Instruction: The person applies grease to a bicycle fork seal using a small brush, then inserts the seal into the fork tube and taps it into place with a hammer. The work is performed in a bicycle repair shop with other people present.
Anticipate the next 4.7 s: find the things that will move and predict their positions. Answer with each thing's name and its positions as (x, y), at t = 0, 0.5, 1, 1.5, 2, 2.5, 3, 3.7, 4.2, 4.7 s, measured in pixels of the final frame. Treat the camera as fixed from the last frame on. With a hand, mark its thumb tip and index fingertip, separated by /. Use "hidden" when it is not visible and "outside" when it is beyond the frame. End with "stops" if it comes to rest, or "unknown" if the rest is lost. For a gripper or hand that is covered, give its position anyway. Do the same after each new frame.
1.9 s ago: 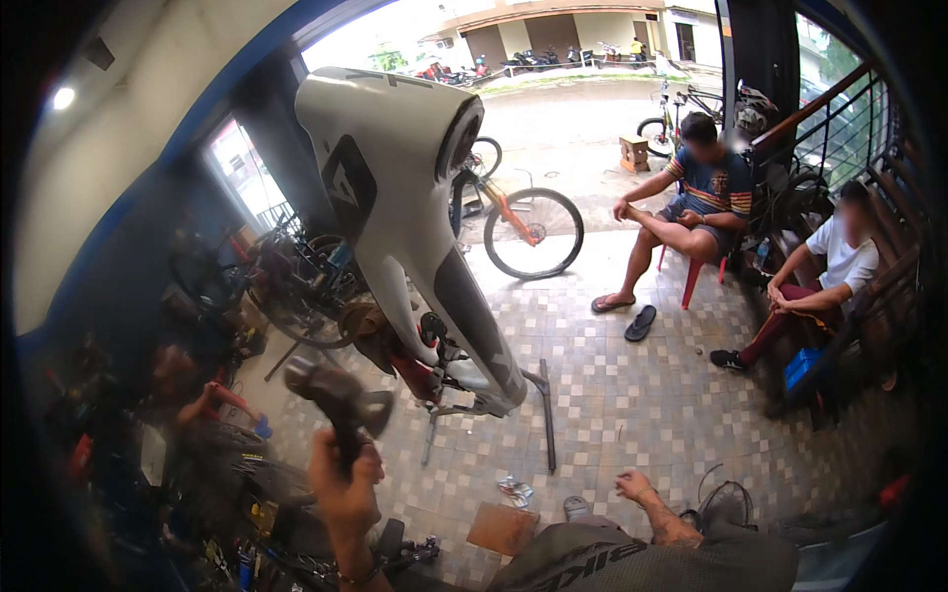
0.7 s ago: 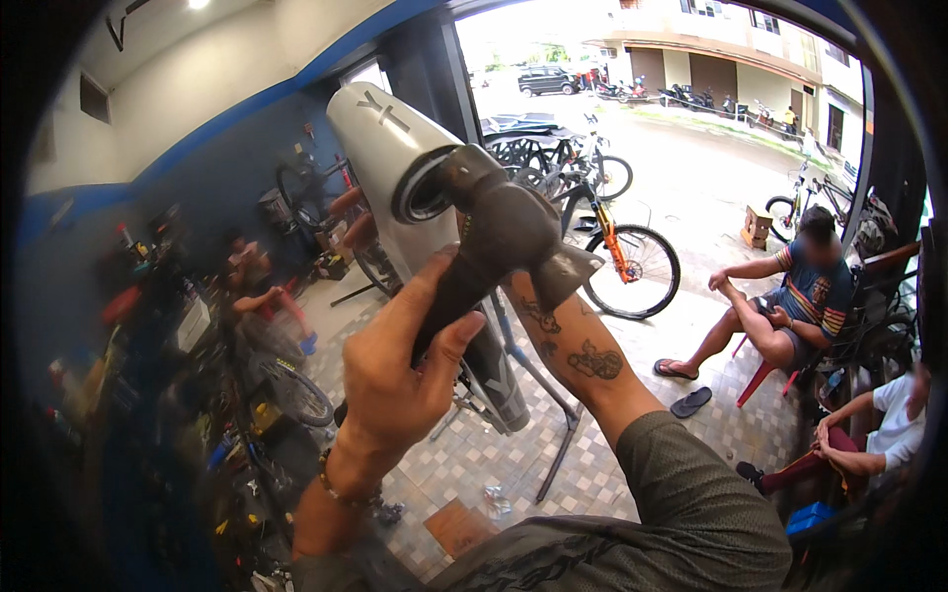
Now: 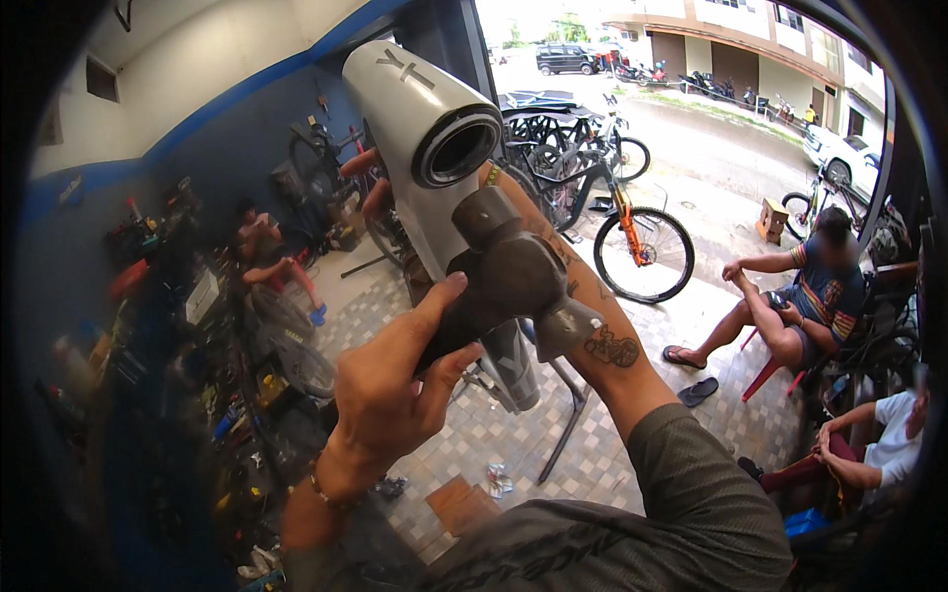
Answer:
dark double-faced hammer: (489, 296) (494, 299) (467, 304) (493, 306) (500, 315) (466, 268) (485, 287) (484, 275) (462, 299) (444, 260)
left hand: (451, 357)/(433, 290) (471, 346)/(456, 278) (447, 354)/(432, 286) (467, 358)/(449, 283) (483, 368)/(467, 295) (454, 338)/(430, 270) (460, 346)/(438, 272) (451, 340)/(435, 267) (445, 357)/(425, 283) (433, 339)/(418, 267)

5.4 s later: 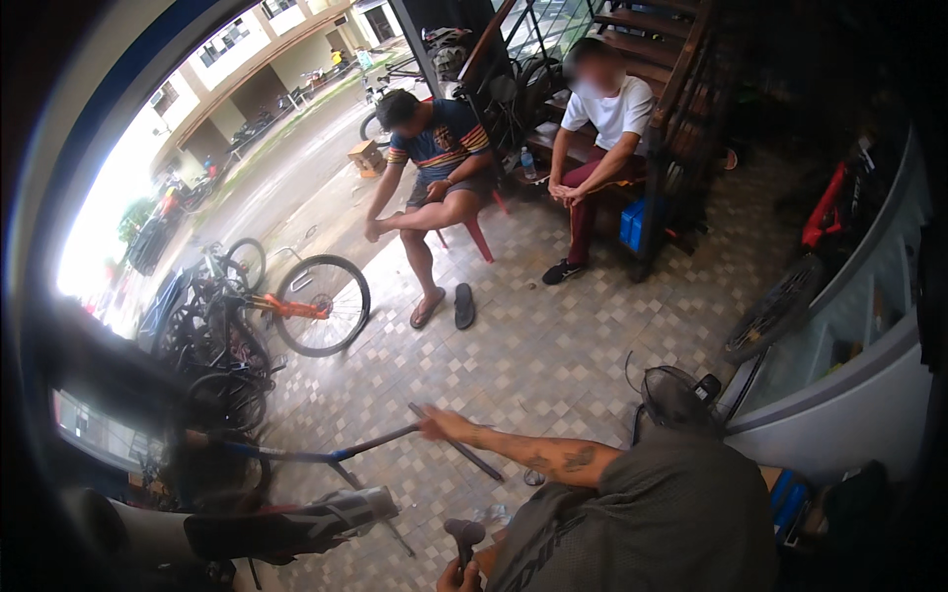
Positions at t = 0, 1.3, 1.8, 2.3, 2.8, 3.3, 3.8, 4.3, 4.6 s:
dark double-faced hammer: (465, 548) (273, 550) (212, 521) (205, 488) (204, 494) (229, 488) (358, 591) hidden hidden
left hand: (472, 564)/(475, 563) (320, 556)/(286, 523) (255, 554)/(213, 514) (245, 515)/(205, 500) (247, 520)/(197, 512) (289, 530)/(227, 520) outside unknown
right hand: (417, 411)/(412, 432) (485, 460)/(487, 464) (491, 450)/(492, 457) (487, 455)/(488, 460) (489, 452)/(489, 457) (483, 453)/(486, 459) (489, 434)/(495, 433) (477, 460)/(484, 455) (476, 491)/(481, 483)

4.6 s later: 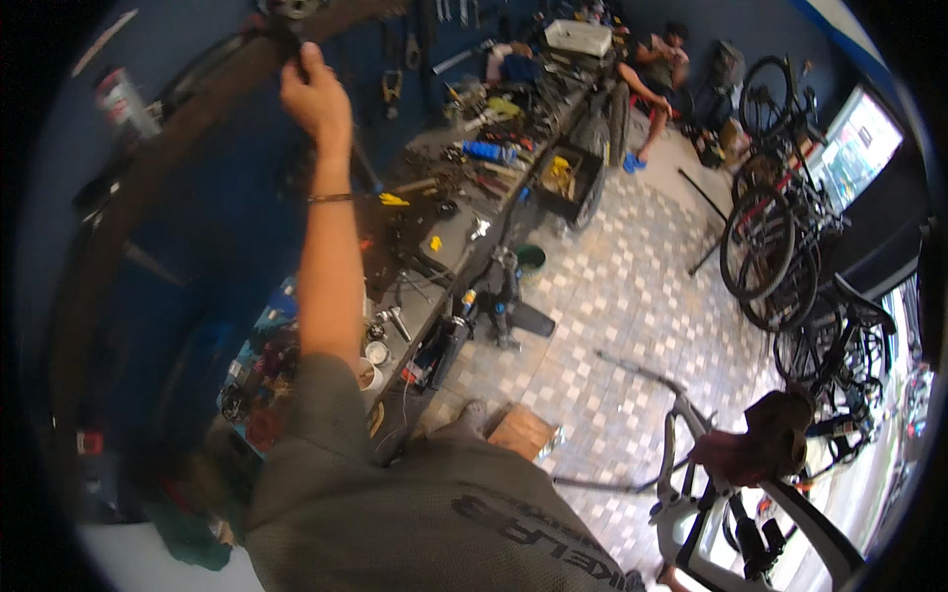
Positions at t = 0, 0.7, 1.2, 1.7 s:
left hand: (315, 45)/(320, 55) (284, 114)/(283, 115) (748, 428)/(761, 419) (833, 408)/(823, 405)
right hand: (577, 509)/(574, 511) (565, 501)/(561, 505) (534, 525)/(534, 529) (513, 560)/(512, 561)

